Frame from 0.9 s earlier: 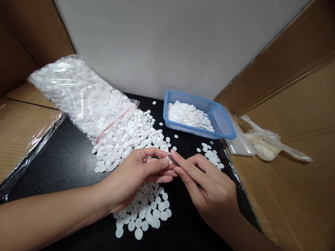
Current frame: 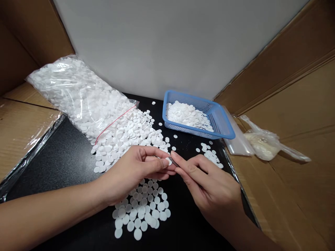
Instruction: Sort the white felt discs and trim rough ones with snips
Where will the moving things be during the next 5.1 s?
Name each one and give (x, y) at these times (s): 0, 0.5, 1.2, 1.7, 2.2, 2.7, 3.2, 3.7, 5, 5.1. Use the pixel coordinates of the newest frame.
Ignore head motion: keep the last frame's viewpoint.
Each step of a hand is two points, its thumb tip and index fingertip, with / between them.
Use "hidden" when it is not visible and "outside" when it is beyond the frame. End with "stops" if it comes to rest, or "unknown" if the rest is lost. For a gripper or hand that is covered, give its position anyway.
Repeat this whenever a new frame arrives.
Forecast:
metal thread snips: (175, 163) hidden hidden (190, 152) stops
left hand: (177, 160)/(177, 163) (174, 158)/(174, 158) (138, 183)/(145, 185) (149, 235)/(164, 200) (149, 193)/(152, 176) (145, 192)/(153, 182) (145, 194)/(154, 184) (145, 194)/(150, 183) (136, 179)/(144, 179) (136, 180)/(143, 182)
right hand: (182, 166)/(170, 151) (188, 155)/(179, 141) (171, 153)/(164, 148) (157, 161)/(150, 160) (157, 158)/(153, 156) (158, 161)/(157, 165) (158, 169)/(155, 169) (160, 162)/(159, 169) (161, 173)/(160, 180) (161, 173)/(159, 181)

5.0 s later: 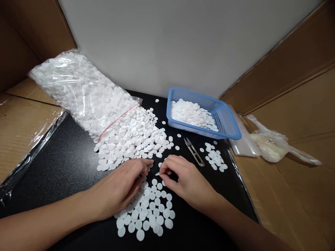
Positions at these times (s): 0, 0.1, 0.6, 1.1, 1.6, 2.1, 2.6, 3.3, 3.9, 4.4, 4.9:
white felt disc: hidden hidden (174, 156) (167, 166) hidden hidden hidden hidden hidden hidden hidden
left hand: (139, 178)/(147, 178) (139, 179)/(146, 181) (150, 188)/(158, 176) (156, 210)/(165, 181) (153, 207)/(162, 178) (149, 194)/(155, 188) (135, 170)/(143, 173) (133, 164)/(141, 163) (131, 161)/(141, 160) (140, 176)/(152, 172) (141, 158)/(147, 159)
right hand: (164, 173)/(163, 179) (164, 172)/(162, 180) (178, 155)/(170, 157) (169, 167)/(168, 167) (162, 173)/(159, 179) (159, 160)/(156, 165) (161, 161)/(161, 168) (158, 169)/(156, 177) (159, 168)/(152, 168) (160, 157)/(159, 163) (162, 156)/(162, 159)

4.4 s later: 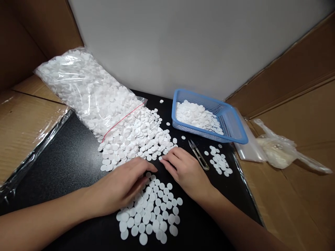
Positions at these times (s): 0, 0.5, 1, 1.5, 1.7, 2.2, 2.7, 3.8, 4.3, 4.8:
white felt disc: hidden hidden hidden hidden hidden (178, 157) (163, 163) hidden hidden hidden
left hand: (144, 177)/(157, 174) (145, 159)/(151, 160) (145, 170)/(152, 165) (136, 159)/(150, 150) (143, 171)/(159, 158) (156, 219)/(176, 188) (147, 162)/(154, 164) (151, 182)/(163, 177) (142, 171)/(156, 171) (141, 167)/(151, 162)
right hand: (165, 159)/(163, 165) (167, 157)/(166, 160) (162, 167)/(163, 174) (175, 164)/(167, 161) (181, 161)/(173, 161) (184, 152)/(181, 155) (167, 162)/(167, 167) (170, 164)/(166, 170) (163, 174)/(156, 179) (157, 161)/(155, 157)

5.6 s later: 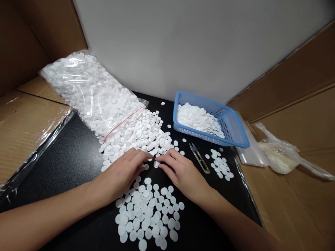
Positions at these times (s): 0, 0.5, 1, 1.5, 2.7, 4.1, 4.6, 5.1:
left hand: (141, 165)/(153, 162) (140, 170)/(158, 159) (139, 166)/(154, 154) (136, 173)/(155, 157) (134, 164)/(150, 146) (130, 178)/(152, 153) (144, 187)/(165, 169) (145, 180)/(156, 180)
right hand: (162, 164)/(156, 163) (172, 169)/(176, 173) (178, 160)/(172, 163) (167, 165)/(164, 170) (153, 169)/(148, 169) (164, 164)/(161, 167) (164, 159)/(162, 163) (160, 158)/(158, 158)

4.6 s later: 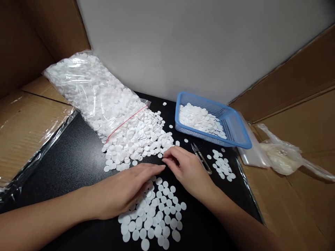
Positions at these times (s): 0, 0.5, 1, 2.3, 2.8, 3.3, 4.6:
left hand: (147, 186)/(167, 169) (147, 179)/(159, 180) (139, 174)/(149, 177) (141, 175)/(150, 175) (140, 173)/(150, 172) (154, 177)/(161, 170) (156, 187)/(158, 176)
right hand: (166, 158)/(164, 163) (162, 158)/(159, 158) (167, 163)/(163, 164) (163, 165)/(166, 169) (170, 162)/(166, 167) outside/(159, 178) (125, 223)/(130, 180)

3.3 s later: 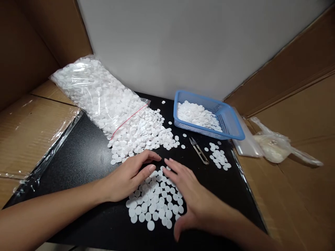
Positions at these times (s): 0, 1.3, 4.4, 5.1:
left hand: (156, 165)/(162, 160) (158, 173)/(160, 165) unknown
right hand: (166, 233)/(161, 168) (132, 208)/(135, 171) (146, 196)/(160, 173) (163, 171)/(161, 172)

